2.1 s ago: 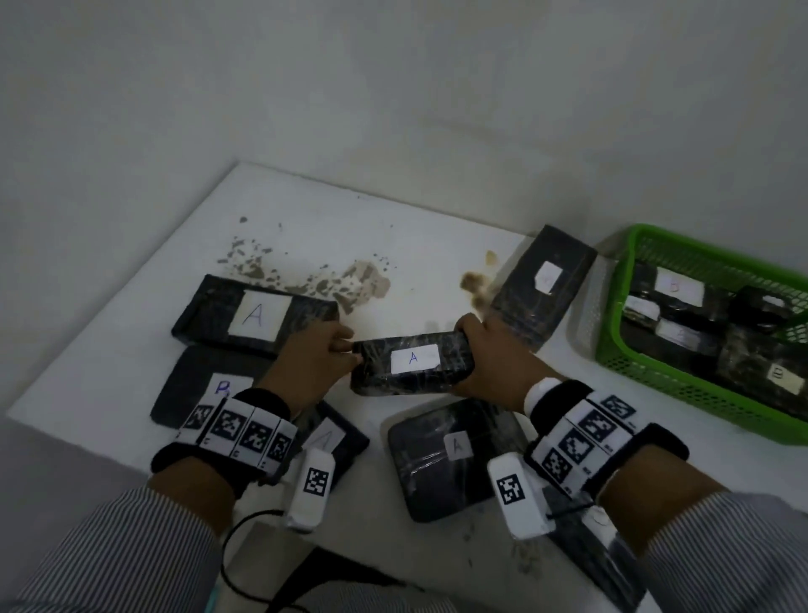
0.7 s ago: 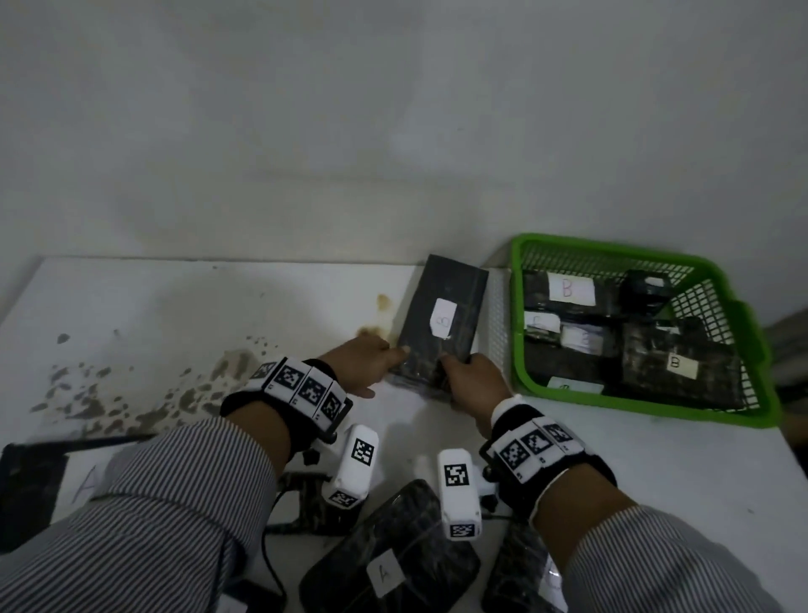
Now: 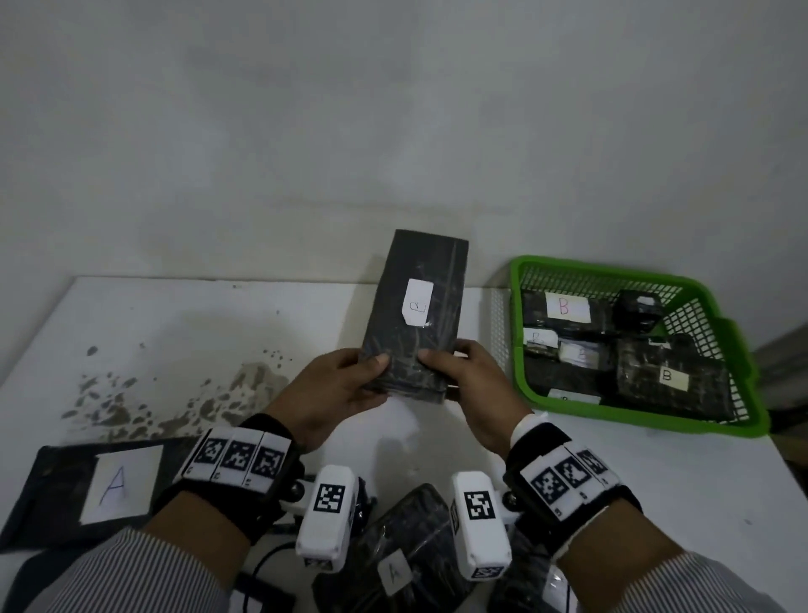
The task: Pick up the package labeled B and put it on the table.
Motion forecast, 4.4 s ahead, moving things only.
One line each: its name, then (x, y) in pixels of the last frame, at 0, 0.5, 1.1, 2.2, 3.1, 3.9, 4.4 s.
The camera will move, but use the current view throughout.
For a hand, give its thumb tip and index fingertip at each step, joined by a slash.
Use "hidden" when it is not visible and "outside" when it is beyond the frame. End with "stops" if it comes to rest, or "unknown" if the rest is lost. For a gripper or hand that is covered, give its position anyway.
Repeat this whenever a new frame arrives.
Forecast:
long thick black box package labeled B: (415, 312) (409, 332) (447, 375) (426, 447) (410, 465) (419, 378) (430, 370)
left hand: (387, 357)/(392, 362) (379, 356)/(391, 368) (417, 441)/(424, 409) (398, 364)/(410, 376) (401, 348)/(406, 342) (410, 400)/(380, 330) (425, 367)/(412, 361)
right hand: (419, 356)/(429, 347) (413, 362)/(429, 349) (445, 401)/(458, 367) (438, 360)/(430, 353) (420, 362)/(438, 344) (497, 296)/(464, 317) (458, 308)/(496, 282)

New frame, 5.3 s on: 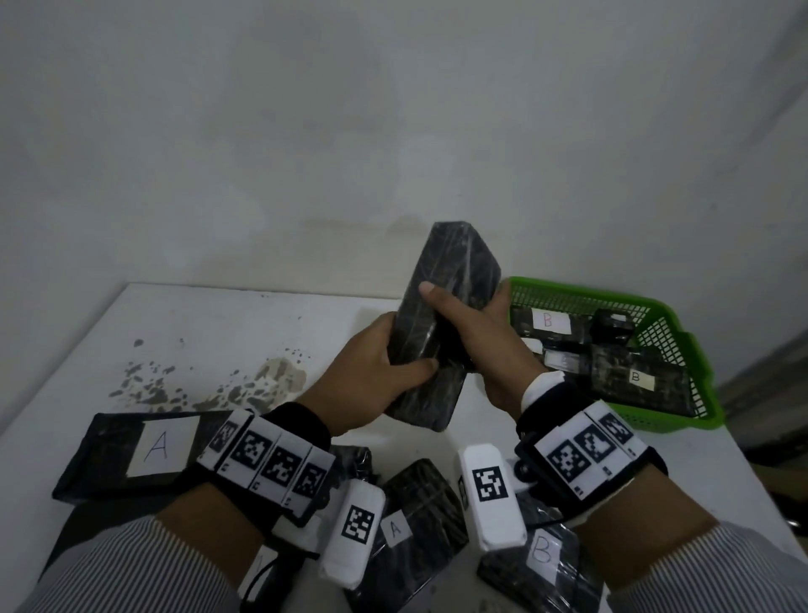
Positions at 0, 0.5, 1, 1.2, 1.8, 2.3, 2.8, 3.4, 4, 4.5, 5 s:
long thick black box package labeled B: (442, 322) (436, 305) (399, 334) (407, 350) (412, 366) (407, 364) (409, 362) (396, 356) (440, 328) (428, 311) (407, 316)
left hand: (434, 353)/(430, 323) (408, 321)/(395, 290) (388, 297)/(379, 299) (395, 313)/(389, 310) (379, 297)/(389, 318) (376, 283)/(394, 303) (399, 304)/(402, 307) (368, 300)/(376, 307) (424, 342)/(395, 301) (405, 301)/(407, 291) (388, 279)/(390, 322)
right hand: (423, 289)/(505, 274) (416, 306)/(436, 308) (405, 336)/(421, 329) (410, 326)/(426, 315) (401, 338)/(426, 331) (391, 358)/(415, 319) (379, 381)/(415, 312) (376, 372)/(413, 307) (447, 311)/(432, 324) (432, 314)/(437, 298) (415, 322)/(424, 285)

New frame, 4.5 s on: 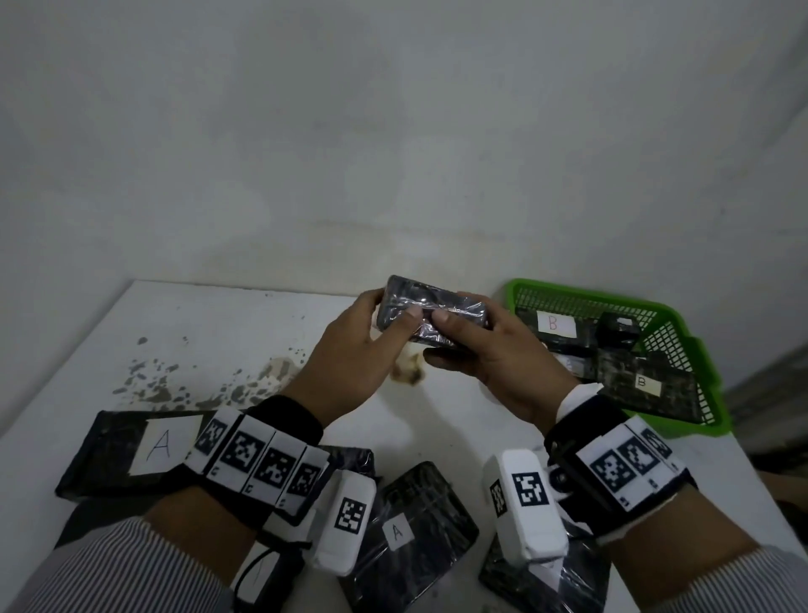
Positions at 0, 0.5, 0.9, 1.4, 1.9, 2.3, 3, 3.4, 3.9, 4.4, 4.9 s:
narrow black package labeled A: (343, 461) (343, 461) (343, 461) (343, 461) (343, 461) (343, 461) (343, 461) (343, 461) (343, 461) (343, 461) (269, 437)
long thick black box package labeled B: (433, 313) (412, 318) (439, 329) (406, 340) (399, 332) (400, 349) (340, 339) (309, 316) (228, 360) (208, 376) (202, 370)
left hand: (411, 303)/(413, 293) (394, 281)/(395, 324) (425, 373)/(403, 289) (421, 319)/(395, 343) (334, 287)/(372, 321) (350, 302)/(372, 333) (262, 307)/(291, 322) (260, 324)/(263, 316) (181, 369)/(174, 361) (161, 389)/(138, 378) (297, 474)/(293, 434)
right hand: (437, 316)/(442, 301) (421, 325)/(430, 287) (465, 279)/(473, 285) (429, 308)/(419, 312) (422, 318)/(430, 300) (418, 329)/(450, 368) (386, 305)/(379, 314) (349, 315)/(351, 324) (268, 375)/(283, 370) (269, 402)/(286, 392) (348, 454)/(351, 425)

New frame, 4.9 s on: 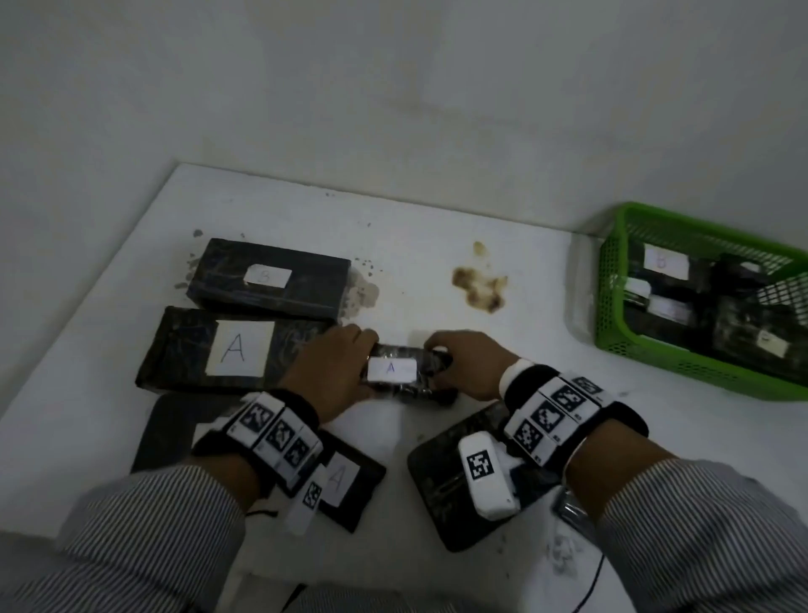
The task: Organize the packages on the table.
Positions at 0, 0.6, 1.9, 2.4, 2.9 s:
narrow black package labeled A: (399, 373) (428, 320) stops
wide rounded black package with small A label: (477, 478) (464, 440) (393, 346) stops
small flat black package labeled A: (338, 479) (338, 481) (360, 415) stops
flat square black package labeled B: (576, 512) (576, 512) (587, 489) (460, 433) (429, 433)
left hand: (375, 394)/(369, 353) (371, 481)/(376, 427) (574, 541)/(587, 480) (458, 504)/(460, 459) (441, 488)/(430, 451)
right hand: (430, 380)/(429, 350) (521, 490)/(479, 376) (640, 529)/(662, 484) (515, 441)/(516, 417) (486, 408)/(484, 382)

